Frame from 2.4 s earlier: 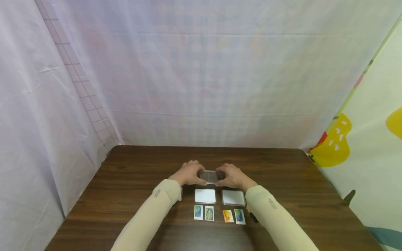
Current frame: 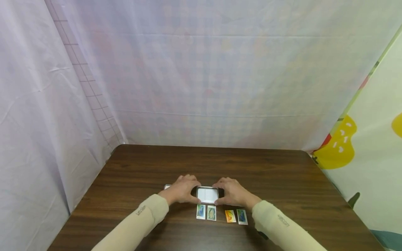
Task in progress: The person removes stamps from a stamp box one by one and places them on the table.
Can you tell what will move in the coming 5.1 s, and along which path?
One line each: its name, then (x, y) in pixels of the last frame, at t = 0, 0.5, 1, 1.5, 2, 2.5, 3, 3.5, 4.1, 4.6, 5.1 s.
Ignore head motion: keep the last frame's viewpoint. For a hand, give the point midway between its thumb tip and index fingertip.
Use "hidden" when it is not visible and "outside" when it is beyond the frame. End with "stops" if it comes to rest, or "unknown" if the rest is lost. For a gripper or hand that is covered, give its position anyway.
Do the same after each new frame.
left hand: (207, 193) (207, 193) (207, 193) (207, 193) (207, 193) (206, 191) (202, 186) (195, 182) (187, 180) (180, 183) (176, 186)
right hand: (219, 193) (219, 194) (219, 194) (219, 193) (219, 194) (219, 193) (215, 190) (209, 188) (203, 189) (199, 190) (194, 189)

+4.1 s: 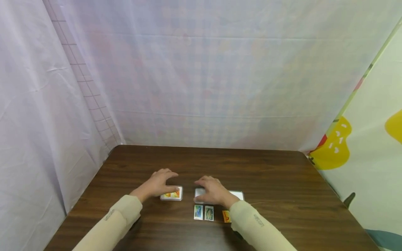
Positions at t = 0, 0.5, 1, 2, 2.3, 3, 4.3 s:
left hand: (185, 180) (178, 183) (174, 186) (173, 189) stops
right hand: (201, 189) (196, 190) (192, 189) (187, 189) (186, 189) stops

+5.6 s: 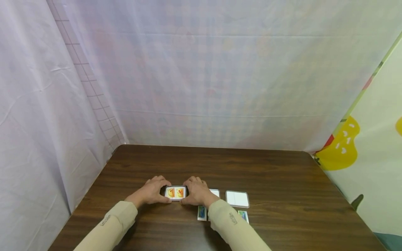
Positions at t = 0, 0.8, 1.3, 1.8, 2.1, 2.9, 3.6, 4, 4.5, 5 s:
clear plastic box lid: (176, 192) (175, 192) (174, 190) (167, 189) (162, 187) (152, 183) stops
left hand: (177, 192) (178, 191) (174, 189) (169, 186) (165, 184) (155, 180) (152, 181) (151, 179) (157, 177) (165, 176)

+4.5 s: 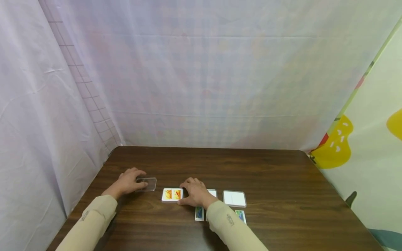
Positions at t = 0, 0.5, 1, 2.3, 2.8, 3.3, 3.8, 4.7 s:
left hand: (154, 178) (163, 177) (168, 181) (173, 187) stops

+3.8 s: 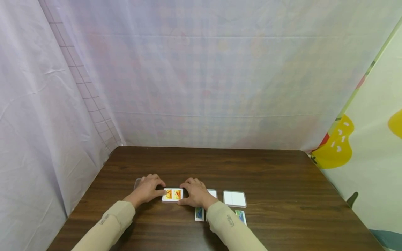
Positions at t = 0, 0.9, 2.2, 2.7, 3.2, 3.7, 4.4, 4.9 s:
yellow and red postage stamp: (168, 195) (168, 192) (168, 192) (169, 191) (168, 189) (167, 190) (163, 193) (162, 201)
left hand: (173, 188) (174, 189) (173, 189) (173, 186) (172, 185) (171, 185) (167, 189) (166, 196)

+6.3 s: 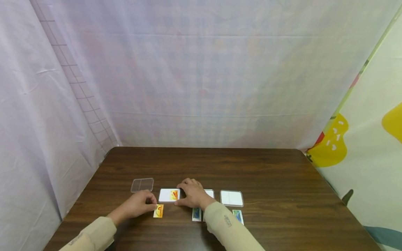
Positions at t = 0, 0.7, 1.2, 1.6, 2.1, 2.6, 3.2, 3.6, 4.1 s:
left hand: (164, 205) (165, 203) (167, 200) (169, 197) (172, 193) (174, 189) (176, 187) stops

